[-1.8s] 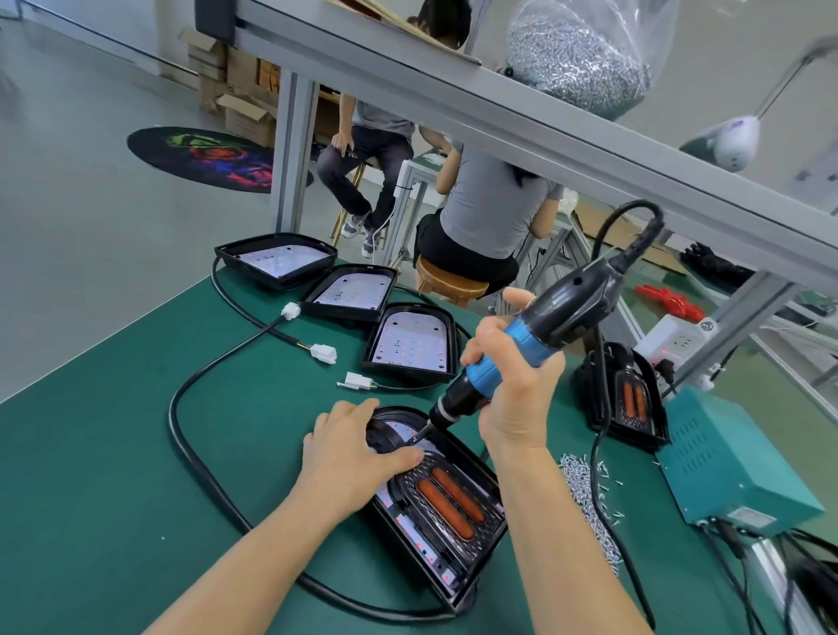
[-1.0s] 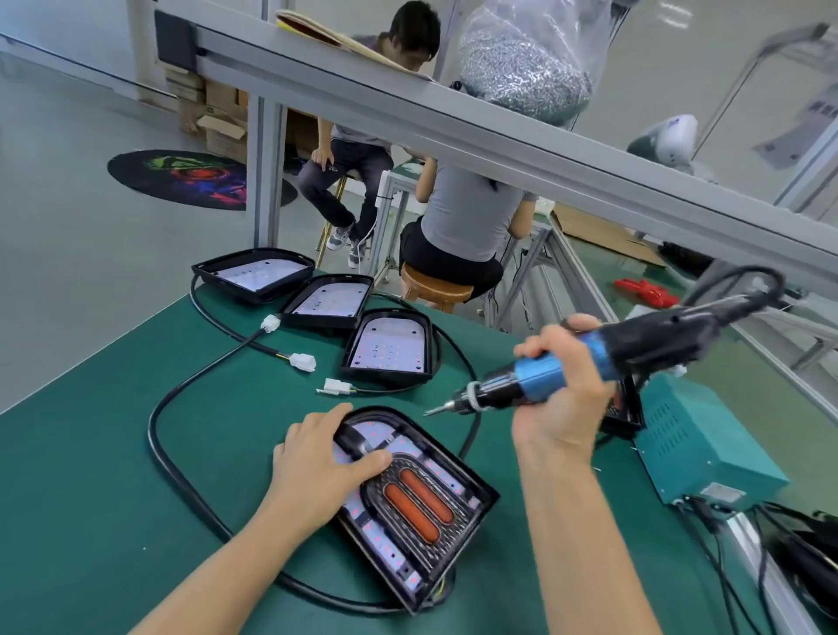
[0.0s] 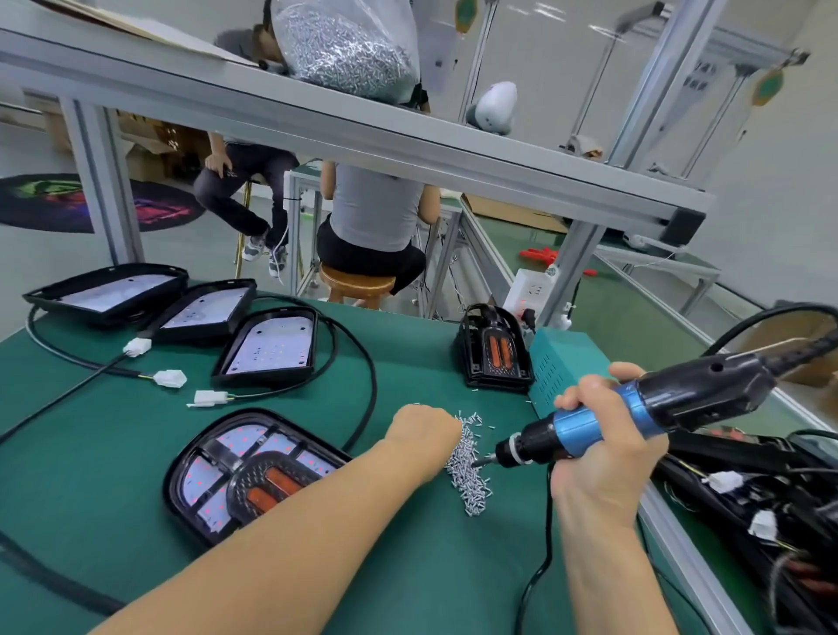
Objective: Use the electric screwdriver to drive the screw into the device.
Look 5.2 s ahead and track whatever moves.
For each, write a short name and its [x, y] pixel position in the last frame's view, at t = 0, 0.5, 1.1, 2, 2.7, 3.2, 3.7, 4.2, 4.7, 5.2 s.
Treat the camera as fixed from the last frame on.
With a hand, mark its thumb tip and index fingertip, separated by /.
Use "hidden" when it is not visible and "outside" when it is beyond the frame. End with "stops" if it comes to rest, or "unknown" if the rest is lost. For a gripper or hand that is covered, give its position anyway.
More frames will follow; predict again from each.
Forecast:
blue and black electric screwdriver: [628, 411] [637, 412] [518, 365] [478, 361] [495, 387] [618, 418] [617, 423] [614, 406] [481, 371] [444, 366]
left hand: [416, 435]/[429, 444] [437, 420]/[449, 430] [301, 422]/[302, 419] [278, 433]/[280, 432] [321, 448]/[329, 453] [436, 440]/[449, 446] [413, 441]/[428, 447] [393, 447]/[393, 431] [274, 471]/[281, 467] [261, 471]/[262, 473]
right hand: [580, 383]/[609, 372] [592, 380]/[621, 369] [475, 332]/[507, 320] [421, 339]/[443, 320] [445, 362]/[471, 342] [571, 385]/[598, 376] [573, 389]/[600, 384] [578, 366]/[603, 354] [442, 336]/[465, 319] [400, 336]/[424, 316]

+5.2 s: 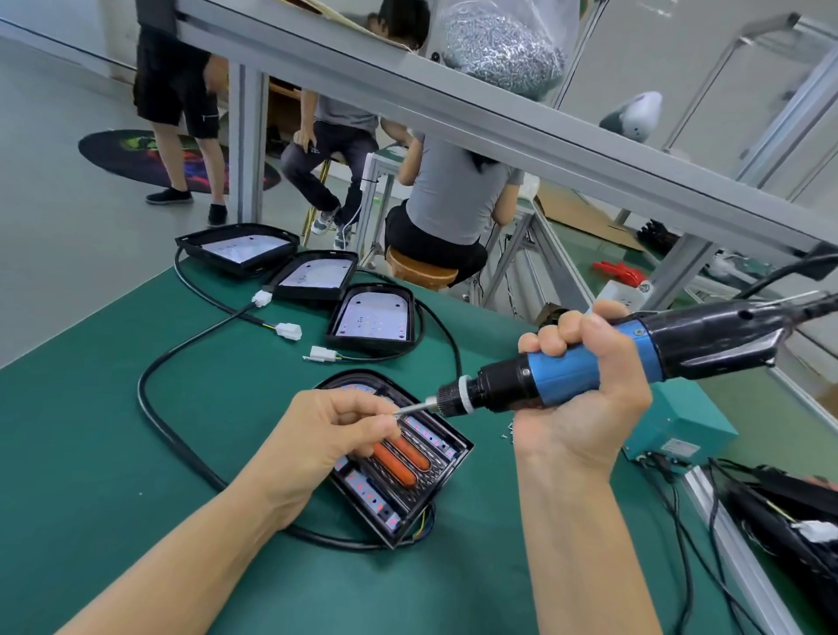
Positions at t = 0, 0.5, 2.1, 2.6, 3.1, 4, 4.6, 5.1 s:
blue and black electric screwdriver: [609, 359] [455, 354] hidden hidden [836, 472] [596, 443] [528, 479] [661, 444]
black lamp with orange-striped cover and cable: [389, 461] [380, 456] [399, 445] [399, 445] [399, 445] [386, 455] [386, 451] [394, 455]
left hand: [393, 425]/[402, 425] [326, 415]/[329, 421] [521, 419]/[528, 438] [509, 428]/[531, 444] [516, 391]/[516, 402] [376, 448]/[374, 467] [349, 514]/[351, 509] [386, 464]/[386, 468]
right hand: [569, 325]/[591, 310] [443, 334]/[470, 315] unknown

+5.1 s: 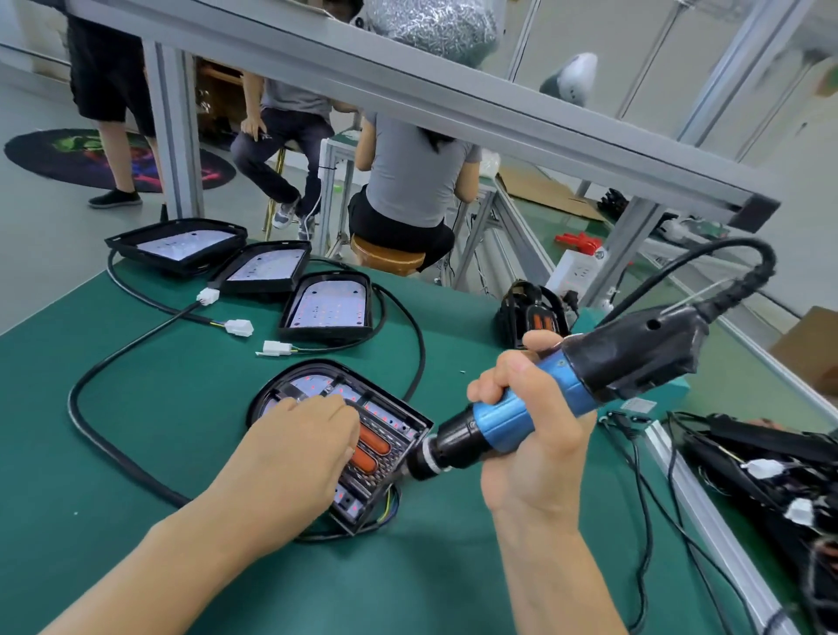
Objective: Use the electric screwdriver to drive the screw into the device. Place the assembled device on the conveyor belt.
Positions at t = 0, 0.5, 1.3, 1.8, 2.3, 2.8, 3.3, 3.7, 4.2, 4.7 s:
blue and black electric screwdriver: [550, 395] [487, 403] [463, 407] stops
black lamp with orange-striped cover and cable: [356, 443] [338, 444] [345, 441] [351, 377] [352, 334] [362, 301] [387, 285] [388, 288] [359, 334] [331, 318]
left hand: [343, 453]/[341, 457] [218, 456]/[216, 440] [231, 465]/[237, 453] [275, 431]/[279, 437] [303, 425]/[319, 429] [289, 414]/[303, 400] [138, 457]/[152, 389] [168, 450]/[139, 441] [130, 331]/[87, 352] [114, 231]/[124, 248]
right hand: [495, 368]/[520, 348] [448, 367]/[466, 386] [362, 384]/[396, 410] [373, 369]/[367, 374] [373, 328]/[369, 340] [382, 297]/[381, 313] [404, 277]/[401, 294] [406, 284]/[406, 301] [382, 328]/[361, 343] [356, 322]/[331, 328]

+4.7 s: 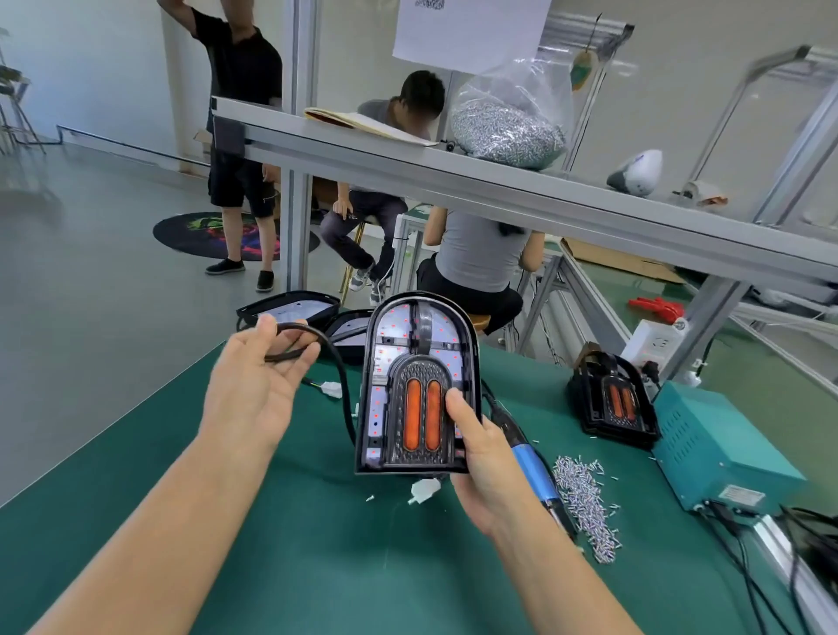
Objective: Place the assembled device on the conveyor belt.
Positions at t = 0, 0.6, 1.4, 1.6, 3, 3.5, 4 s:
black lamp with orange-striped cover and cable: [419, 386] [465, 375] [693, 414] outside outside outside hidden
left hand: [265, 314]/[272, 328] [415, 347]/[426, 353] [645, 397]/[658, 385] [789, 436]/[807, 425] outside [584, 473]/[643, 466] [380, 465]/[411, 454]
right hand: [444, 392]/[418, 395] [486, 384]/[456, 390] [718, 430]/[757, 411] outside outside outside [534, 486]/[543, 475]

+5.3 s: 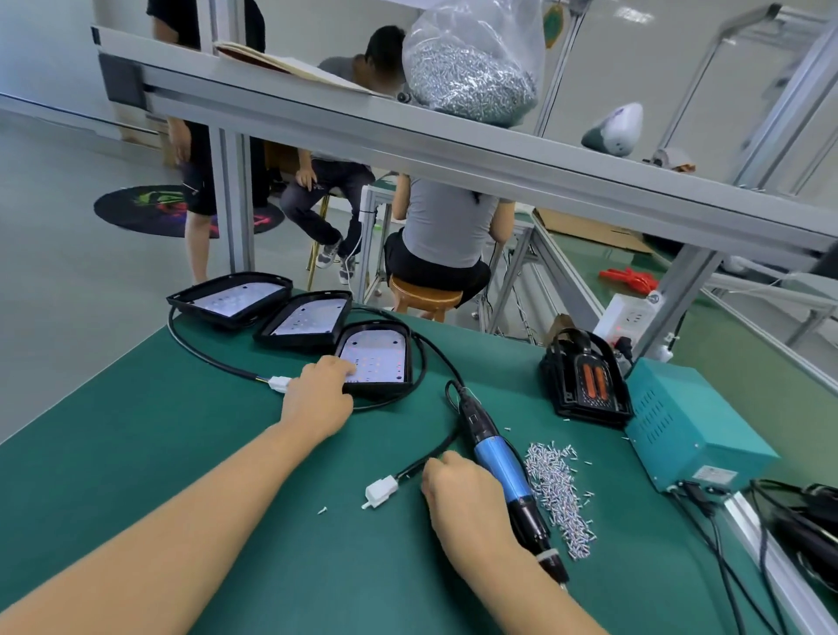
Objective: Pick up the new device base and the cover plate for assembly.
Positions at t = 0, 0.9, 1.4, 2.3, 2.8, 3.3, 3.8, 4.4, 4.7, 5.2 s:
blue and black electric screwdriver: [501, 469] [501, 469] [501, 469] [503, 472] [671, 404] outside [759, 483] [757, 495] [724, 485] [741, 480]
black lamp base with white LED board: [375, 359] [378, 371] [375, 395] [370, 464] [364, 496] [412, 480] stops
left hand: [340, 391]/[350, 364] [348, 400]/[345, 393] [345, 432]/[344, 429] [307, 423]/[327, 413] [288, 470]/[296, 440] [349, 444]/[334, 403] [656, 463]/[682, 452] [686, 475]/[700, 477] [595, 479]/[611, 481] [581, 478]/[583, 475]
right hand: [438, 470]/[431, 470] [321, 501]/[317, 491] [434, 420]/[435, 413] [483, 497]/[510, 476] [600, 429]/[595, 382] [779, 431]/[791, 383] [720, 456]/[702, 399] [710, 461]/[689, 414] [682, 458]/[674, 413] [692, 429]/[709, 430]

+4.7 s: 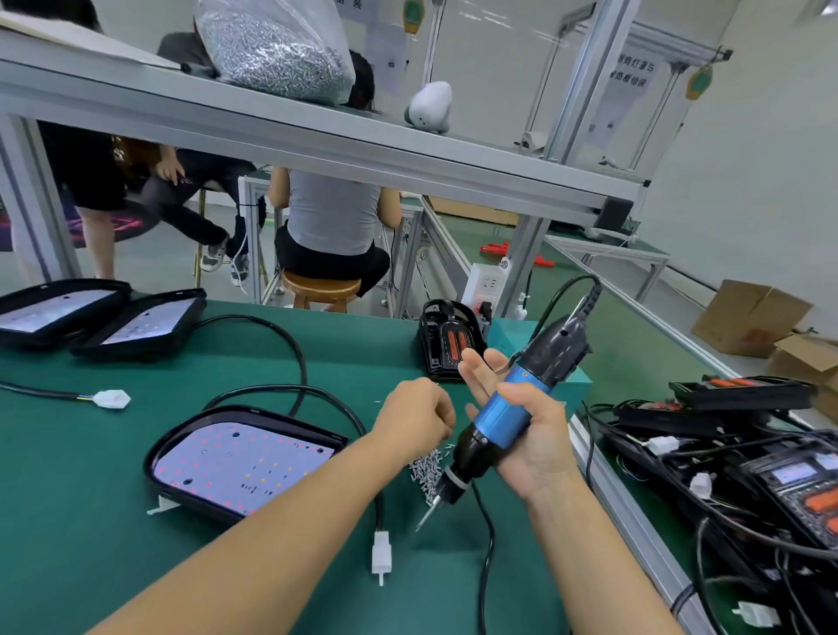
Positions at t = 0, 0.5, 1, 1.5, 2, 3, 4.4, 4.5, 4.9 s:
blue and black electric screwdriver: [511, 410] [516, 403] [549, 379] [536, 354] [501, 339] [496, 342] [420, 337] [418, 334] [351, 335]
black lamp base with white LED board: [242, 463] [242, 463] [242, 463] [242, 463] [242, 463] [242, 463] [242, 463] [242, 463] [264, 480]
small silver screw: hidden hidden hidden hidden [322, 414] [319, 418] [259, 413] [263, 410] [241, 418]
left hand: [443, 430]/[453, 429] [426, 432]/[426, 429] [376, 412]/[373, 392] [337, 417]/[338, 404] [319, 424]/[320, 419] [315, 427]/[316, 420] [243, 394]/[246, 360] [181, 392]/[172, 370] [220, 456]/[183, 457]
right hand: [489, 395]/[482, 357] [489, 368]/[505, 367] [520, 344]/[548, 338] [527, 312]/[546, 313] [495, 294]/[514, 297] [490, 299]/[508, 295] [419, 307]/[433, 282] [417, 304]/[430, 280] [352, 315]/[370, 290]

